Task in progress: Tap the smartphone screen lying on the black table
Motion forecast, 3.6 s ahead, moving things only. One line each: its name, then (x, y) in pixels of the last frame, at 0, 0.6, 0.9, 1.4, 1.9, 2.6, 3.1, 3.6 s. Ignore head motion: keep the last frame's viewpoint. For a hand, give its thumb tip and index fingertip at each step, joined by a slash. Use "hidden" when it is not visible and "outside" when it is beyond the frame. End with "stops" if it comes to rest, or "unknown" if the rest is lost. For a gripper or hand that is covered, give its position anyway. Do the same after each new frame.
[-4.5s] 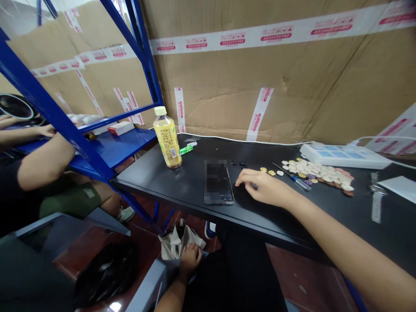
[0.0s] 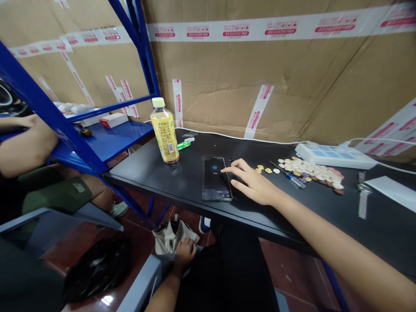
right hand: (232, 181)/(222, 172) (233, 185)/(223, 180) (234, 183)/(225, 179) (235, 181)/(228, 179) stops

